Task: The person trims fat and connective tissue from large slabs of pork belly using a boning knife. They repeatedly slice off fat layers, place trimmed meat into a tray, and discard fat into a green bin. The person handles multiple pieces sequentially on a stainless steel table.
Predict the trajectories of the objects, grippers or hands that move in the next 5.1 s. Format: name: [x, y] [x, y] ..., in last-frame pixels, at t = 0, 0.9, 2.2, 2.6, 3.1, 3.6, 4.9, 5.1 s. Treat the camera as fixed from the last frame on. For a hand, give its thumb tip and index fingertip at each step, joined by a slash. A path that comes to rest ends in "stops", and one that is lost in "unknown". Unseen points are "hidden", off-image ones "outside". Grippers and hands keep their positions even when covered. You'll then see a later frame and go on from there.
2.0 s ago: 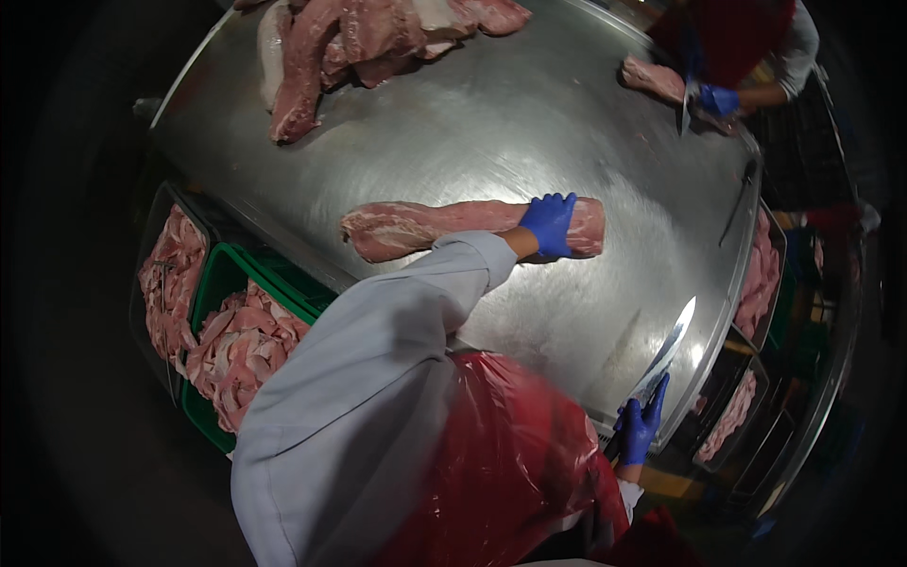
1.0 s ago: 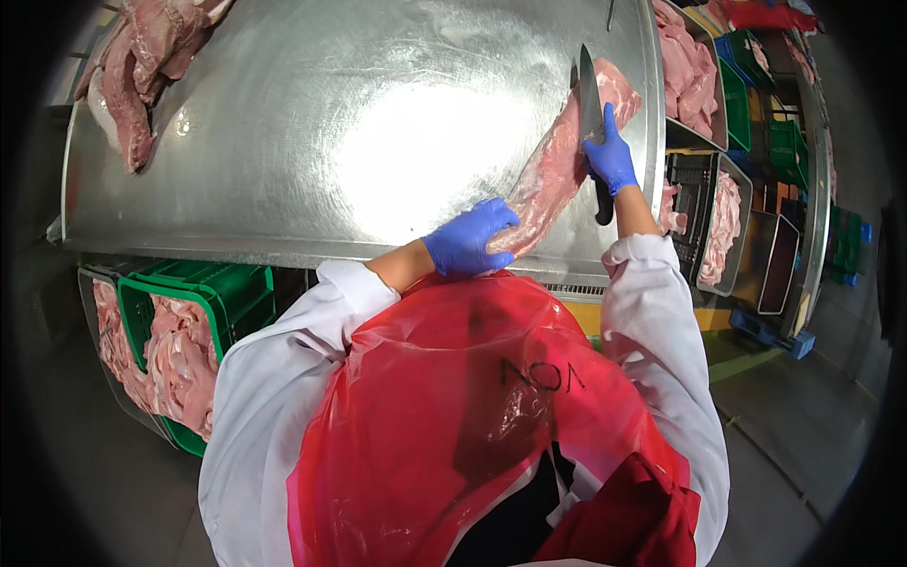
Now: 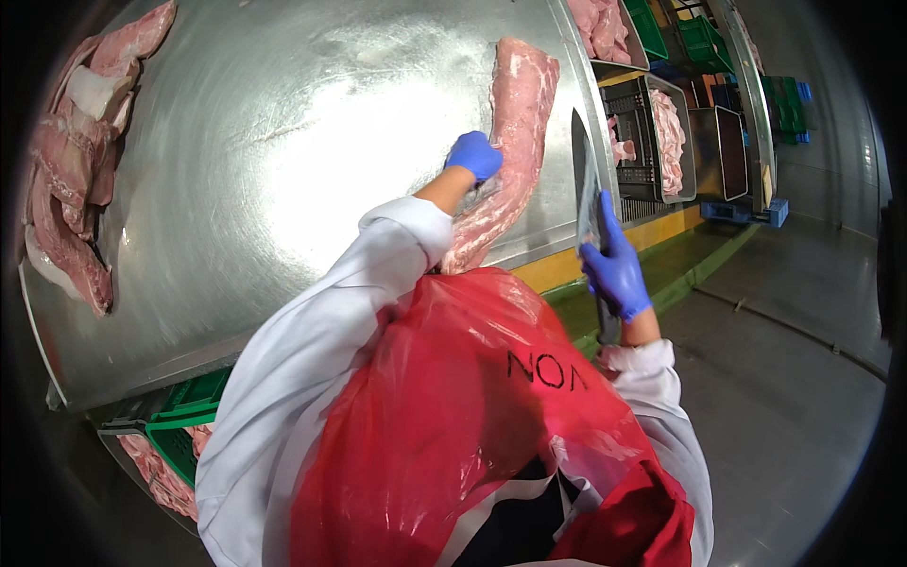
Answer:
large black-handled knife: [592, 227] [525, 214] [518, 235] [465, 214] [372, 307] [505, 59] [591, 152] [583, 172]
long pork slab: [516, 163] [465, 158] [503, 165] [501, 155] [465, 164] [441, 152] [540, 134] [432, 150]
long wide strip of pork trimming: hidden hidden [517, 170] [495, 151] [241, 493] [260, 481] hidden hidden
left hand: [497, 160]/[481, 158] [482, 134]/[472, 142] [541, 116]/[546, 109] [532, 70]/[535, 58] unknown
right hand: [584, 252]/[603, 199] [517, 200]/[506, 157] [510, 230]/[492, 178] [457, 216]/[435, 165] [383, 306]/[336, 269] [498, 73]/[501, 33] [584, 164]/[599, 138] [574, 185]/[585, 164]

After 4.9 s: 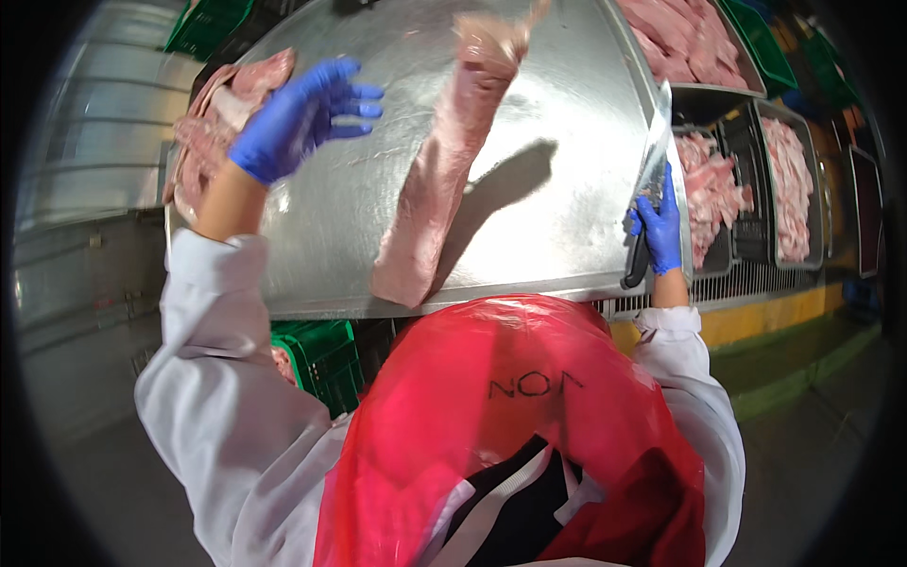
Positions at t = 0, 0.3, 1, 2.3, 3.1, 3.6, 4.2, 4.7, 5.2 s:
large black-handled knife: [651, 184] [647, 209] [509, 105] [474, 86] [468, 123] [472, 191] [461, 288] [581, 312] [587, 246]
long pork slab: [446, 163] [458, 183] [456, 176] [440, 158] [436, 132] [438, 141] [437, 155] [419, 127] [425, 139]
left hand: [338, 65]/[364, 67] [486, 148]/[466, 106] [482, 107]/[464, 75] [441, 80]/[413, 62] [443, 148]/[426, 113] [435, 203]/[432, 166] [441, 187]/[439, 154] [412, 167]/[391, 139] [391, 149]/[377, 148]
right hand: [637, 198]/[664, 167] [632, 224]/[653, 199] [500, 97]/[519, 66] [473, 95]/[479, 60] [462, 127]/[474, 92] [468, 196]/[481, 151] [461, 288]/[471, 247] [574, 337]/[600, 284] [590, 269]/[602, 217]

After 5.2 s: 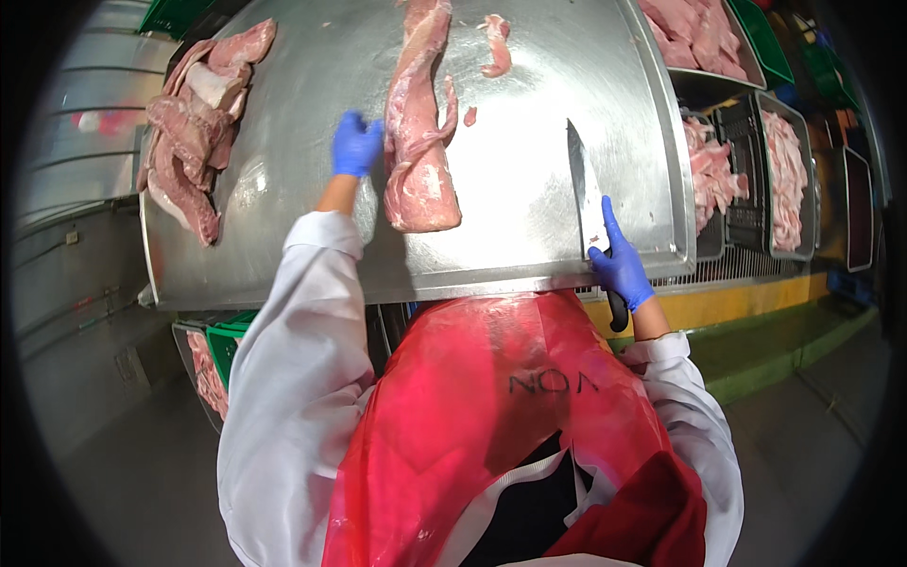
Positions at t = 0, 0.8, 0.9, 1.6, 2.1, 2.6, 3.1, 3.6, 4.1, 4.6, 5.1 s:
large black-handled knife: [594, 227] [405, 192] [457, 242] [641, 163] [679, 236] [620, 155] [588, 174] [630, 176] [657, 197] [657, 216] [582, 112]
long pork slab: [417, 111] [407, 125] [399, 133] [412, 107] [412, 107] [412, 107] [412, 107] [412, 103] [388, 102] [419, 130] [438, 136]
short curled pork trimming: [497, 45] [497, 45] [497, 45] [497, 45] [510, 54] [423, 228] hidden hidden hidden hidden hidden
narrow pink pork strip: [449, 113] [346, 182] [333, 209] [491, 151] [505, 119] [464, 224] [254, 405] hidden hidden hidden hidden
left hand: [379, 121]/[364, 121] [327, 166]/[321, 159] [305, 186]/[298, 179] [501, 150]/[464, 115] [522, 75]/[522, 61] [438, 221]/[439, 226] [259, 395]/[234, 395] [425, 200]/[380, 176] [413, 72]/[376, 54] [473, 54]/[461, 56] [514, 96]/[508, 79]
right hand: [597, 250]/[610, 198] [399, 194]/[375, 164] [456, 246]/[423, 214] [644, 184]/[647, 132] [675, 258]/[694, 214] [627, 190]/[629, 137] [594, 195]/[586, 144] [631, 200]/[640, 150] [654, 218]/[672, 176] [651, 236]/[674, 196] [573, 125]/[602, 89]

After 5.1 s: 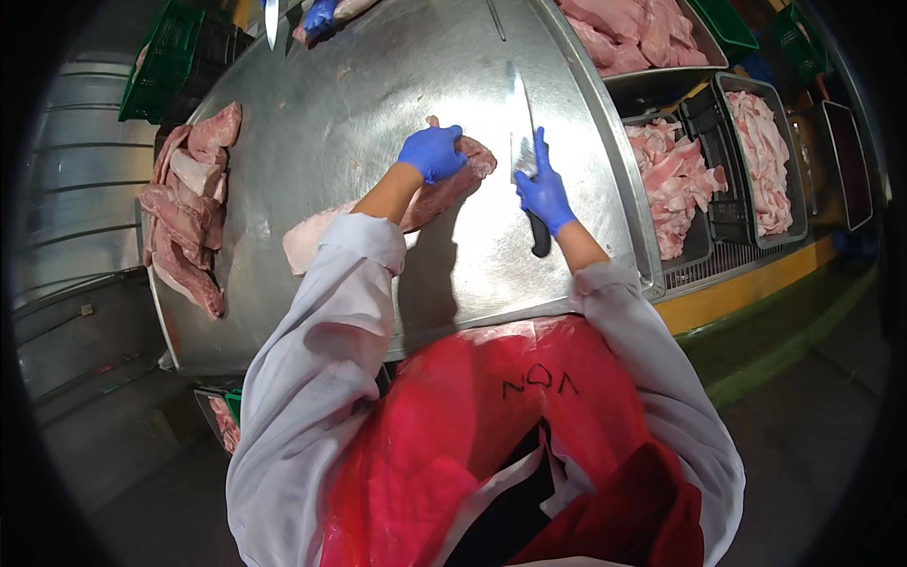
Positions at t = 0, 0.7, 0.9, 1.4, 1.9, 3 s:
large black-handled knife: [526, 159] [475, 192] [464, 169] [437, 212] [418, 210] [357, 219]
long pork slab: [397, 206] [395, 207] [400, 202] [393, 198] [379, 207] [359, 211]
long strip of pork fat: hidden hidden hidden [435, 121] [416, 173] [358, 189]
left hand: [458, 156]/[453, 138] [461, 145]/[449, 132] [463, 143]/[455, 130] [448, 116]/[438, 108] [460, 146]/[452, 137] [407, 133]/[387, 120]
right hand: [519, 174]/[544, 130] [467, 204]/[475, 151] [457, 188]/[468, 150] [433, 208]/[434, 173] [414, 225]/[416, 203] [347, 234]/[355, 220]

